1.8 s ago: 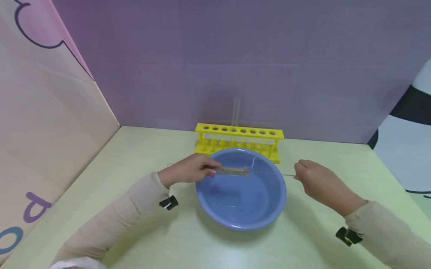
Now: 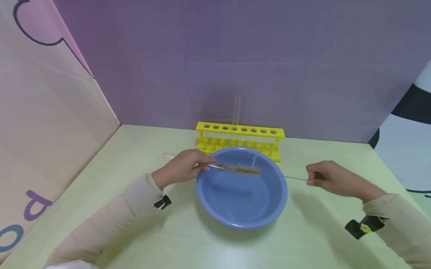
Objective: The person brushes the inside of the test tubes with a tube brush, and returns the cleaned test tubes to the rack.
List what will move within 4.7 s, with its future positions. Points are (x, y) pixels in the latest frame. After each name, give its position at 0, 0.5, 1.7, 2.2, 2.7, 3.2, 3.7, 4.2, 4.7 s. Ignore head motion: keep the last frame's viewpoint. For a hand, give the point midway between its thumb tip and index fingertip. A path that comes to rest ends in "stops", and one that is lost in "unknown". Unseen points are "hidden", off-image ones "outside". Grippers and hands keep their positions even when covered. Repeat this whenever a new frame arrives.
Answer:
clear glass test tube: (199, 163) (197, 161) (194, 160) (193, 161) (193, 162) (192, 163) (191, 163) (190, 161) (187, 160)
wire-handled tube brush: (260, 172) (263, 171) (264, 168) (263, 167) (264, 168) (267, 168) (270, 168) (275, 166) (278, 166)
left hand: (214, 167) (214, 166) (211, 164) (210, 165) (211, 166) (211, 167) (208, 167) (204, 164) (201, 162)
right hand: (312, 184) (314, 183) (312, 179) (305, 176) (312, 178) (317, 175) (319, 174) (327, 172) (330, 169)

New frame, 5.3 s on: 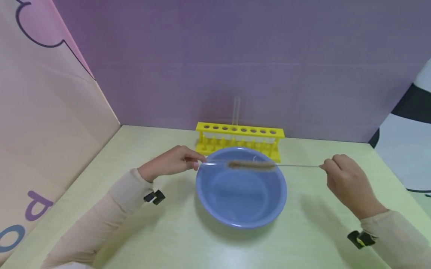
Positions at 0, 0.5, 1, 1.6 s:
right hand: (326, 168) (326, 167) (321, 167) (318, 176)

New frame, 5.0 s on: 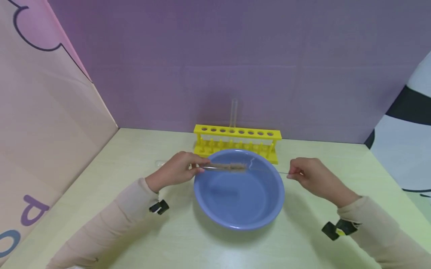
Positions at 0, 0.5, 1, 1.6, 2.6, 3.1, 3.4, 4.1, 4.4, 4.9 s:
clear glass test tube: (193, 166) (193, 167) (192, 166) (193, 166) (195, 167) (198, 167) (199, 167) (200, 167) stops
wire-handled tube brush: (245, 168) (243, 168) (241, 167) (239, 168) (238, 169) (237, 169) (236, 169) (234, 169) (232, 169) (231, 171)
left hand: (209, 168) (209, 169) (209, 168) (211, 169) (213, 170) (214, 170) (215, 169) (217, 169) stops
right hand: (290, 178) (289, 177) (287, 177) (285, 175) (287, 173) (283, 175) (283, 178) (279, 179) (277, 180) (276, 185)

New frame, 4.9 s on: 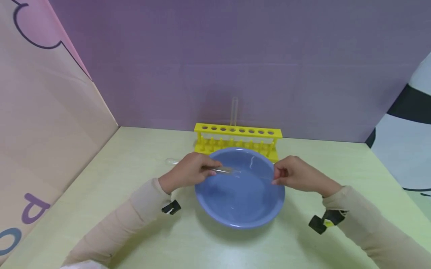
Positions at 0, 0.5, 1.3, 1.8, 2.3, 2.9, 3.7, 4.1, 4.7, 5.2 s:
clear glass test tube: (203, 167) (205, 166) (205, 167) (206, 167) (207, 168) (208, 168) (210, 169) (212, 169) stops
wire-handled tube brush: (231, 170) (232, 170) (230, 170) (227, 169) (224, 170) (220, 169) (218, 169) stops
left hand: (220, 171) (222, 170) (222, 170) (224, 170) (225, 171) (226, 171) (228, 172) (228, 172) (229, 173) (231, 175)
right hand: (276, 184) (278, 183) (274, 181) (271, 182) (269, 180) (268, 177) (263, 177) (258, 179) (255, 181) (259, 184)

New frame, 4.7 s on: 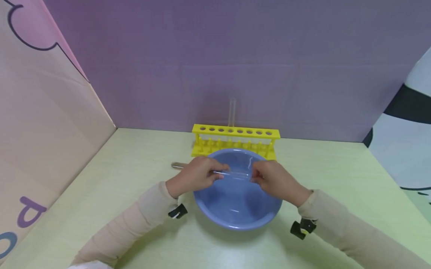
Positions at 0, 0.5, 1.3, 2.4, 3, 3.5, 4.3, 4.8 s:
wire-handled tube brush: (213, 171) (215, 173) (221, 174) (226, 174) (229, 175) (233, 176) (239, 176) (241, 176)
left hand: (228, 174) (229, 176) (229, 177) (226, 177) (223, 177) (221, 176) (219, 175) (218, 175)
right hand: (254, 182) (257, 184) (264, 184) (273, 182) (278, 179) (283, 179) (286, 180) (290, 181)

